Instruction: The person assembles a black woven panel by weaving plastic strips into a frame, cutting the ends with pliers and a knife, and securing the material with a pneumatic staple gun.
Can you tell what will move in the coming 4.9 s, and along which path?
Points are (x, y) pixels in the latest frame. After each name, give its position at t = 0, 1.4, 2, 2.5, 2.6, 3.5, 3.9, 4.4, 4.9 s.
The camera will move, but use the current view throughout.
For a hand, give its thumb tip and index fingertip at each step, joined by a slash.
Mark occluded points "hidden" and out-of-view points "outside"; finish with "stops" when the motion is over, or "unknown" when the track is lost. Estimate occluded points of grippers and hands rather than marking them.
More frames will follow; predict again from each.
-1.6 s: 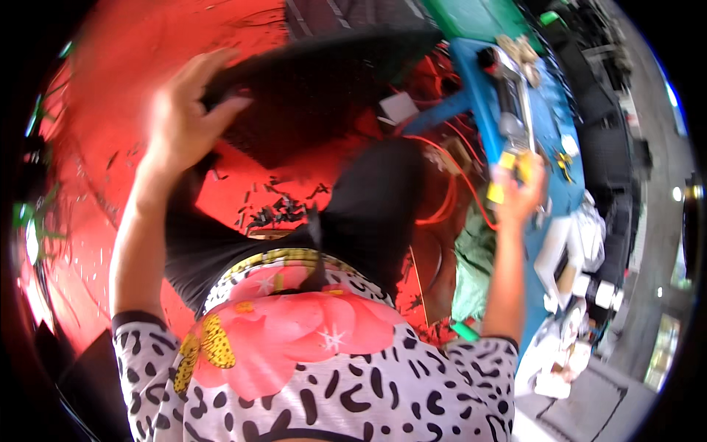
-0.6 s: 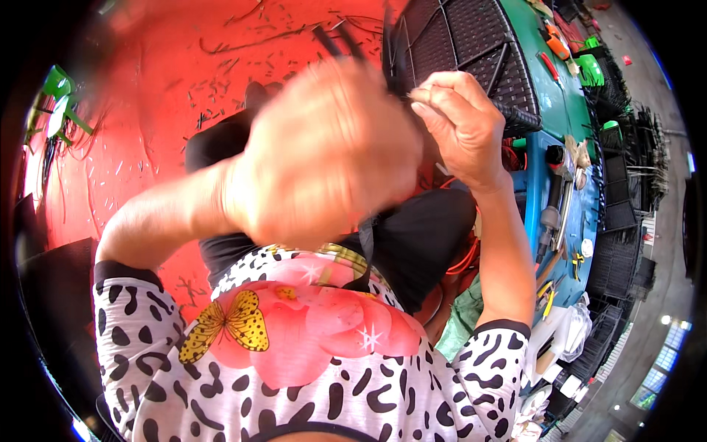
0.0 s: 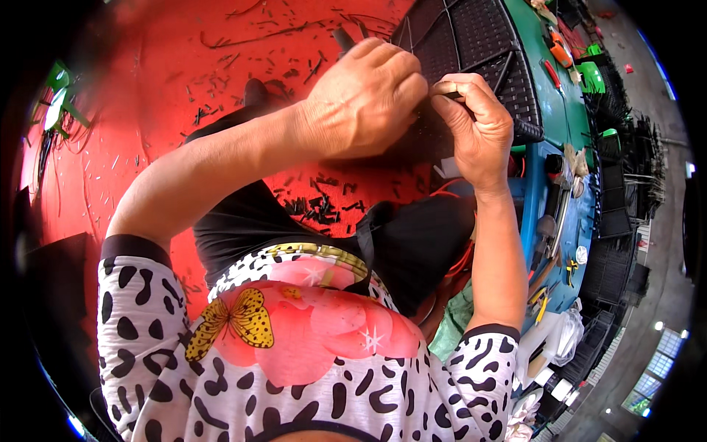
black woven panel: (422, 135) (407, 237) (399, 191) (421, 151) (416, 149) (409, 130) (410, 133) stops
black plastic strip: (366, 232) (372, 263) (370, 252) (358, 240) (352, 232) (355, 228) (357, 232) (363, 229) (364, 225)
left hand: (401, 112)/(419, 83) (360, 245)/(370, 211) (398, 171)/(407, 120) (397, 153)/(396, 109) (398, 150)/(394, 107) (391, 126)/(381, 79) (393, 133)/(385, 81) (388, 131)/(384, 82) (386, 130)/(377, 88)
right hand: (430, 95)/(434, 86) (363, 296)/(378, 283) (430, 150)/(422, 167) (446, 118)/(448, 147) (439, 102)/(441, 132) (375, 37)/(392, 63) (390, 48)/(393, 15) (408, 38)/(390, 31) (430, 103)/(404, 87)

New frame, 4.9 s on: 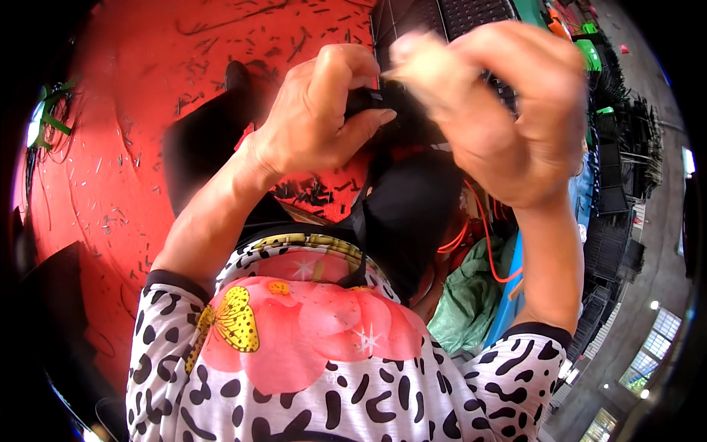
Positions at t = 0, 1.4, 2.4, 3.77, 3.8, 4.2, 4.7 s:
black woven panel: (411, 119) (414, 121) (409, 120) (410, 126) (410, 127) (418, 129) (424, 133)
black plastic strip: (360, 210) (378, 182) (380, 181) (367, 197) (367, 198) (378, 205) (303, 32)
left hand: (385, 109)/(374, 63) (375, 114)/(377, 69) (376, 101)/(375, 54) (381, 112)/(377, 85) (380, 112)/(376, 86) (383, 105)/(384, 78) (329, 85)/(332, 66)
right hand: (438, 80)/(411, 61) (398, 74)/(382, 63) (405, 51)/(404, 40) (394, 70)/(389, 55) (393, 69)/(388, 56) (399, 63)/(404, 50) (513, 161)/(526, 147)

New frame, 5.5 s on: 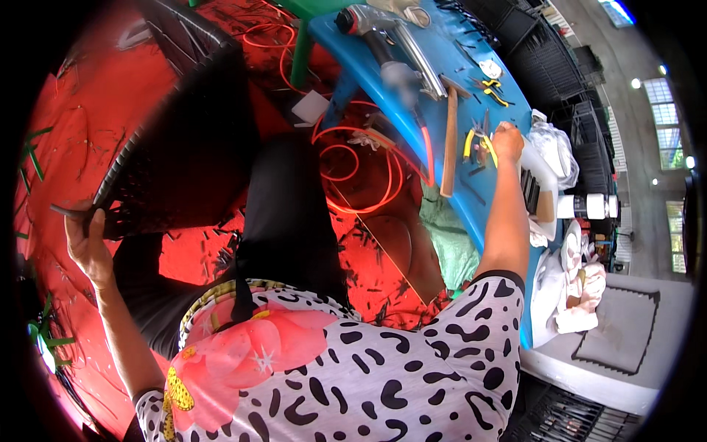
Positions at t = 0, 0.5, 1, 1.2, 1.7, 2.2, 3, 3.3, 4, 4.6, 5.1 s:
black woven panel: (188, 155) (188, 152) (172, 164) (152, 181) (136, 179) (134, 178) (131, 170) (135, 168) (139, 167) (138, 167) (140, 156)
pointed metal knife tool: (483, 132) (487, 133) (543, 70) (248, 155) (106, 271) (114, 257) (115, 245) (119, 241) (130, 226) (132, 227) (139, 223)
black plastic strip: (69, 211) (65, 214) (90, 185) (95, 184) (93, 185) (98, 183) (100, 185) (105, 184) (114, 193) (109, 188) (106, 187)
left hand: (93, 211)/(87, 199) (92, 213)/(85, 200) (122, 191)/(109, 192) (123, 194)/(109, 196) (120, 197)/(104, 199) (124, 198)/(106, 190) (124, 198)/(105, 190) (126, 198)/(108, 190) (129, 202)/(112, 193) (128, 203)/(112, 193) (123, 200)/(107, 194)
right hand: (498, 124)/(499, 121) (486, 120)/(487, 120) (552, 59)/(551, 48) (285, 101)/(278, 65) (145, 216)/(138, 196) (149, 218)/(137, 195) (141, 210)/(137, 205) (144, 215)/(139, 204) (152, 222)/(147, 210) (147, 219)/(140, 208) (141, 206)/(140, 182)

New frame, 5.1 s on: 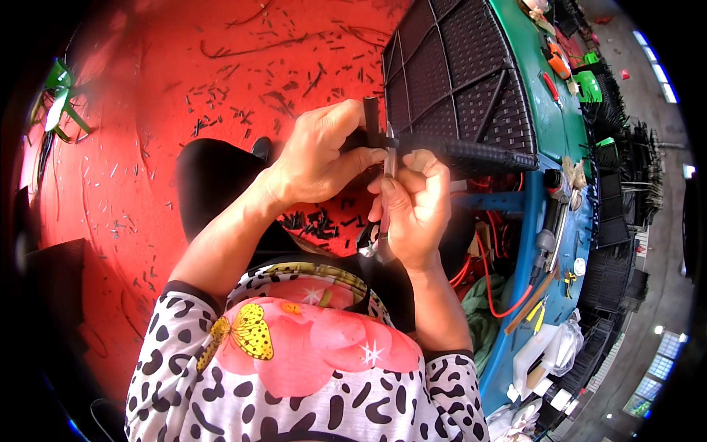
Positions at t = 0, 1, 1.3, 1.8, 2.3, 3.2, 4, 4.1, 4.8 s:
black woven panel: (447, 160) (419, 161) (418, 164) (417, 166) (419, 167) (435, 168) (403, 166) (408, 167) (412, 162)
pointed metal knife tool: (387, 197) (395, 205) (395, 205) (395, 205) (395, 205) (393, 203) (444, 107) (425, 86) (392, 76)
black plastic strip: (372, 119) (392, 126) (390, 129) (387, 129) (385, 134) (385, 137) (365, 264) (365, 264) (364, 245)
left hand: (374, 150)/(371, 129) (385, 155)/(378, 129) (385, 156)/(377, 129) (385, 156)/(376, 127) (386, 160)/(385, 109) (385, 157)/(389, 118) (383, 154)/(390, 118) (382, 155)/(389, 117) (385, 155)/(397, 118)
right hand: (384, 175)/(400, 157) (407, 115)/(397, 95) (399, 119)/(385, 98) (402, 117)/(389, 101) (397, 110)/(380, 93) (387, 217)/(375, 209) (417, 134)/(431, 125) (406, 120)/(419, 107) (398, 121)/(384, 95)

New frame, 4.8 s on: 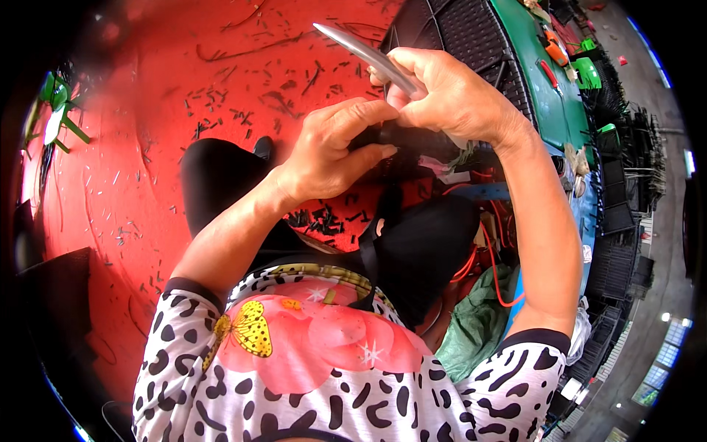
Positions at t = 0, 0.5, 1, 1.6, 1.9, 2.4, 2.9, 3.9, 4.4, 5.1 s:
black woven panel: (414, 152) (411, 154) (395, 160) (396, 152) (397, 159) (381, 184) (382, 183) (382, 165) (411, 159) (410, 158)
pointed metal knife tool: (389, 69) (394, 73) (435, 142) (442, 174) (389, 159) (395, 165) (379, 168) (449, 153) (465, 183) (452, 175)
black plastic strip: (370, 238) (371, 239) (368, 249) (372, 256) (354, 252) (349, 263) (348, 263) (377, 264) (382, 256) (377, 256)
left hand: (386, 148)/(397, 110) (390, 146)/(401, 112) (385, 142)/(395, 113) (386, 141)/(396, 115) (386, 144)/(389, 119) (393, 150)/(399, 117) (398, 151)/(401, 123) (381, 146)/(395, 123) (381, 150)/(396, 123) (387, 135)/(381, 125)
right hand: (398, 113)/(382, 88) (405, 123)/(377, 84) (414, 144)/(404, 156) (400, 161)/(416, 155) (404, 153)/(405, 132) (413, 152)/(413, 149) (409, 142)/(417, 148) (411, 138)/(391, 162) (415, 176)/(408, 191) (403, 170)/(404, 172)

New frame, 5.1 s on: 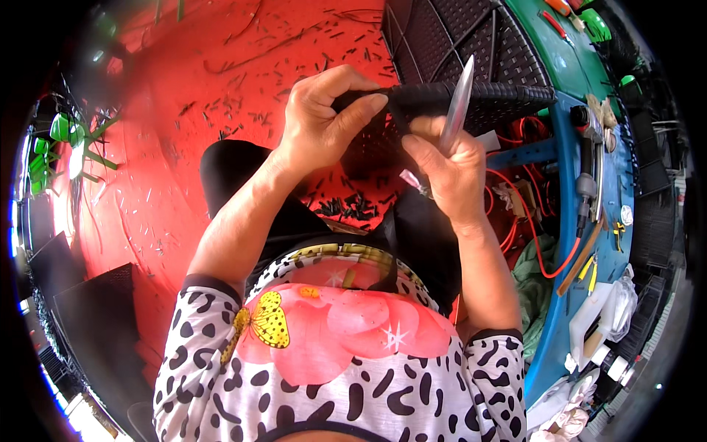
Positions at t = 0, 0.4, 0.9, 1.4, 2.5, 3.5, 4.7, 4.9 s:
black woven panel: (409, 119) (391, 128) (398, 129) (395, 133) (389, 134) (391, 134) (397, 138) (398, 138)
pointed metal knife tool: (453, 127) (452, 108) (443, 85) (441, 114) (458, 107) (463, 117) (424, 152) (427, 153)
black plastic strip: (390, 227) (385, 234) (382, 234) (368, 231) (372, 232) (371, 229) (362, 237) (363, 238)
left hand: (379, 100)/(372, 91) (378, 98)/(385, 89) (385, 97)/(389, 90) (386, 93)/(393, 84) (378, 93)/(385, 83) (385, 93)/(391, 85) (391, 91)/(398, 83) (391, 92)/(398, 84)
right hand: (405, 133)/(409, 136) (428, 119)/(415, 108) (413, 127)/(412, 95) (404, 96)/(414, 89) (402, 115)/(409, 104) (407, 109)/(416, 99) (413, 108)/(411, 100) (415, 107)/(416, 100)

